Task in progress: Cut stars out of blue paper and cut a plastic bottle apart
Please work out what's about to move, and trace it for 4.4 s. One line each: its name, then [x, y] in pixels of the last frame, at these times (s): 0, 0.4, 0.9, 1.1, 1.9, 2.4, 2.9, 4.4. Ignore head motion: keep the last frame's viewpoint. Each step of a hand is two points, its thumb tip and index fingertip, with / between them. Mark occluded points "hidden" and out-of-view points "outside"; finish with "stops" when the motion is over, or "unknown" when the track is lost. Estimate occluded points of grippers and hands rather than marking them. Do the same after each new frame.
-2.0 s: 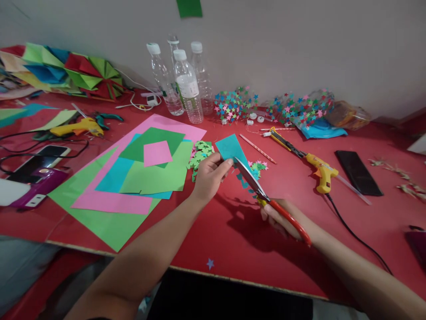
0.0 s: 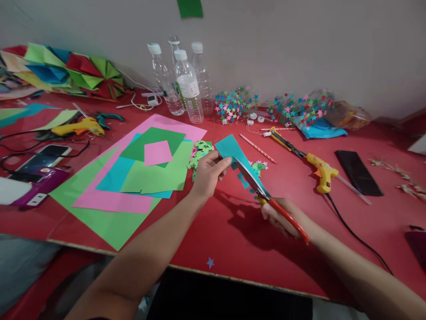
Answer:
blue paper strip with star cutouts: [241, 162] [248, 159] [253, 160] [251, 160] [249, 160] [237, 159] [235, 159] [233, 160]
left hand: [231, 158]/[226, 166] [236, 161]/[229, 172] [241, 163]/[232, 173] [241, 163]/[233, 173] [239, 163]/[234, 167] [229, 157]/[224, 160] [230, 155]/[228, 160] [227, 157]/[222, 167]

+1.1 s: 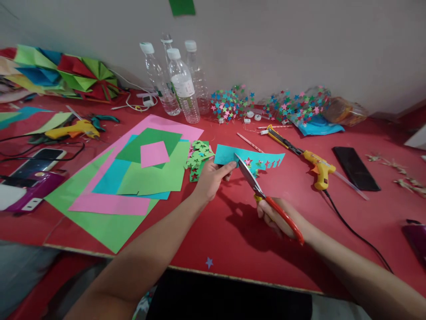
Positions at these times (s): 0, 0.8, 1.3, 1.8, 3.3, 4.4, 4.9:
blue paper strip with star cutouts: [248, 159] [246, 159] [234, 158] stops
left hand: [237, 162]/[230, 172] [235, 162]/[230, 166] [225, 156]/[220, 159] [226, 155]/[224, 159] [223, 156]/[218, 167] [229, 155]/[229, 159] [226, 156]/[226, 162]

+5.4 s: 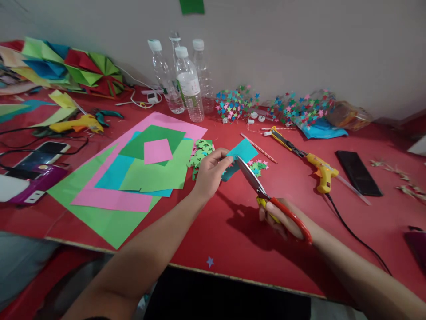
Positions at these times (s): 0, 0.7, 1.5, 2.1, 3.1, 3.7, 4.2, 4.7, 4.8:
left hand: [233, 157]/[233, 164] [232, 157]/[232, 164] [230, 157]/[231, 164] [235, 160]/[238, 170] [236, 161]/[238, 171] [230, 156]/[229, 166] [235, 156]/[236, 164] [230, 155]/[232, 164] [231, 155]/[233, 164]

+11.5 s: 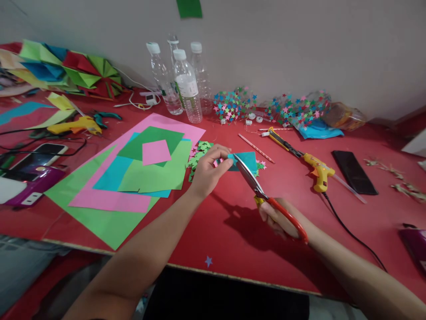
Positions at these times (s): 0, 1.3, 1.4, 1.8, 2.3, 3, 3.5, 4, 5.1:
blue paper strip with star cutouts: [242, 162] [237, 161] [238, 161] [236, 161] [239, 164] [237, 168] [238, 168] [237, 169] [240, 167]

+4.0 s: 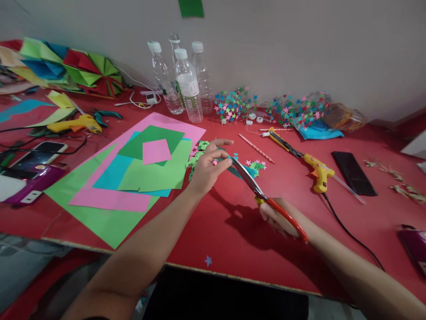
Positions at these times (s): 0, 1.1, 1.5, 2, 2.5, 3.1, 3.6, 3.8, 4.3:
scissors with red and yellow handles: [263, 197] [262, 196] [262, 195] [261, 197] [261, 196] [262, 194] [270, 184] [280, 176] [292, 172]
blue paper strip with star cutouts: [237, 169] [240, 167] [244, 162] [245, 163] [249, 162] [248, 163] [240, 169] [248, 188] [259, 206]
left hand: [230, 160]/[229, 167] [231, 158]/[230, 164] [232, 160]/[231, 166] [235, 160]/[234, 166] [236, 160]/[236, 166] [234, 160]/[234, 167] [237, 160]/[234, 165] [251, 174]/[245, 177] [251, 177]/[246, 183]
right hand: [257, 203]/[265, 219] [259, 201]/[264, 218] [261, 201]/[263, 220] [261, 201]/[261, 221] [258, 200]/[262, 220] [255, 201]/[265, 216] [265, 192]/[264, 206] [269, 186]/[269, 200] [273, 181]/[283, 196]

